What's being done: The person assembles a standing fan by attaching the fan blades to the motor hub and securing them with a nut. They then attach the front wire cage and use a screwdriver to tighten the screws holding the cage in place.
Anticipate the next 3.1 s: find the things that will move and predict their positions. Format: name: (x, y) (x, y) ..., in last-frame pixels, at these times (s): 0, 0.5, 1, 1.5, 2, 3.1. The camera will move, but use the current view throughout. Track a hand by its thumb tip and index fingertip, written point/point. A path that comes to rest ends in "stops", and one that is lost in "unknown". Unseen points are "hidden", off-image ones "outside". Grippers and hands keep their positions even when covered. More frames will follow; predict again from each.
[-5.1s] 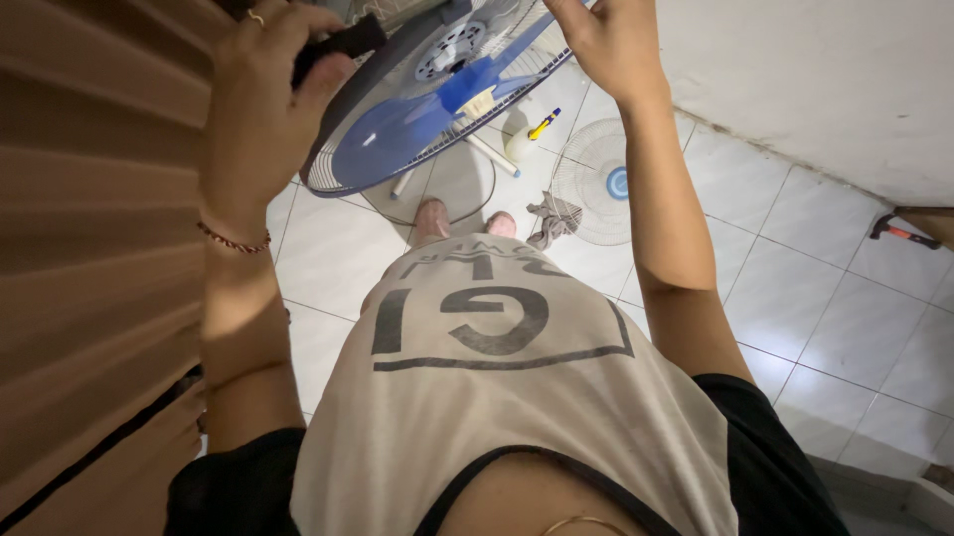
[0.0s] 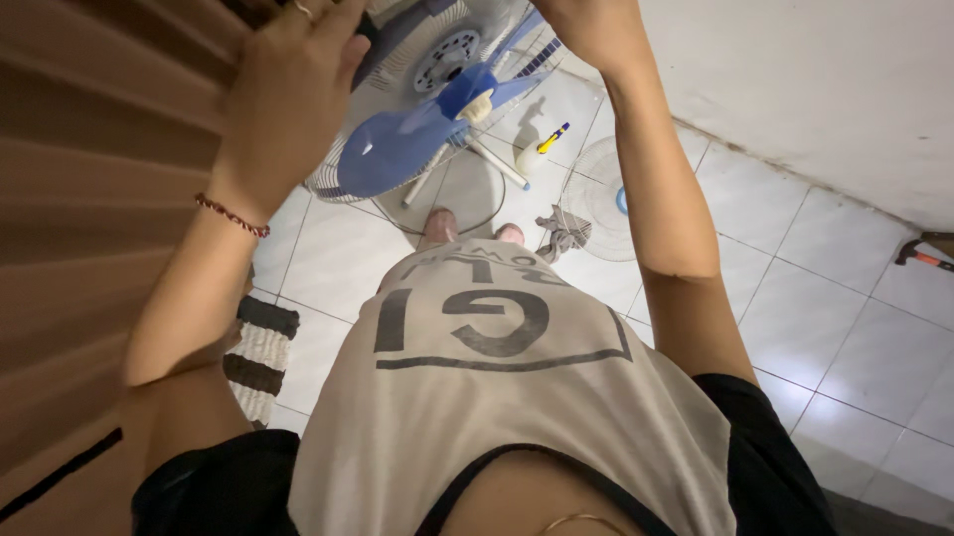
black-handled screwdriver: (368, 28) (371, 27) (405, 71) (334, 130) (333, 167) (327, 186)
blue plastic fan guard ring: hidden hidden hidden (517, 72) (521, 89) (452, 126)
left hand: (359, 45)/outside (378, 54)/(354, 20) (370, 107)/(368, 60) (320, 170)/(306, 134) (336, 195)/(312, 158) (314, 220)/(299, 205)

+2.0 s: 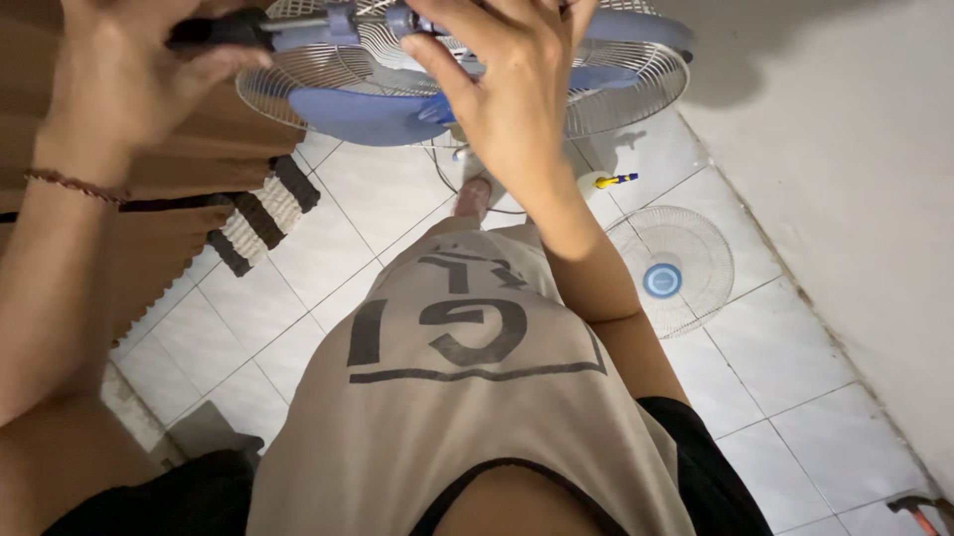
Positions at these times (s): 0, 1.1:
black-handled screwdriver: (261, 27) (258, 48)
blue plastic fan guard ring: (465, 33) (392, 43)
left hand: (257, 58)/(237, 5) (232, 74)/(224, 53)

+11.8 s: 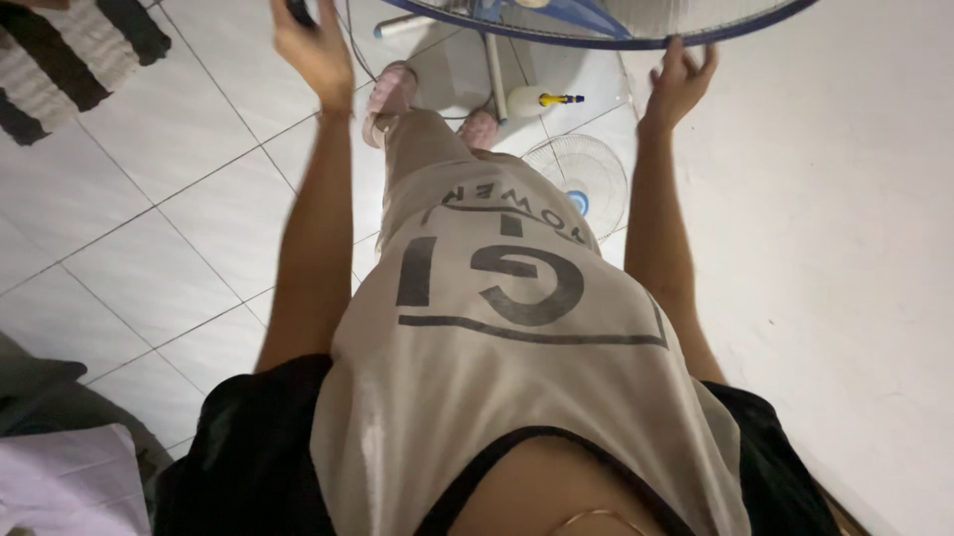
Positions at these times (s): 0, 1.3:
black-handled screwdriver: (300, 12) (516, 4)
blue plastic fan guard ring: (596, 33) outside
left hand: (337, 6)/(326, 4) outside
right hand: (671, 48)/(695, 46) outside

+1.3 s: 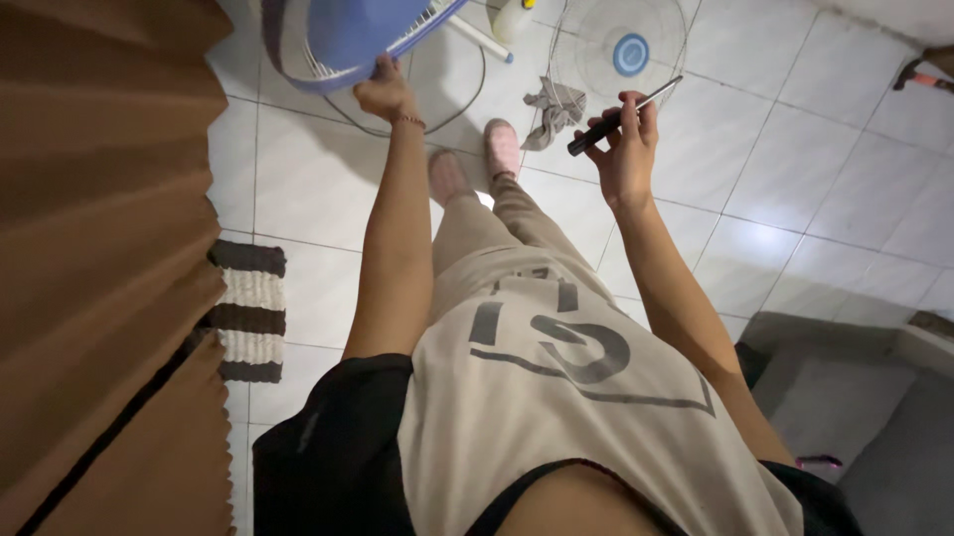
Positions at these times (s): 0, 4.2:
black-handled screwdriver: (623, 116) (557, 151)
blue plastic fan guard ring: (365, 45) (563, 75)
left hand: (380, 47)/(382, 53) (502, 172)/(538, 134)
right hand: (629, 102)/(622, 99) outside

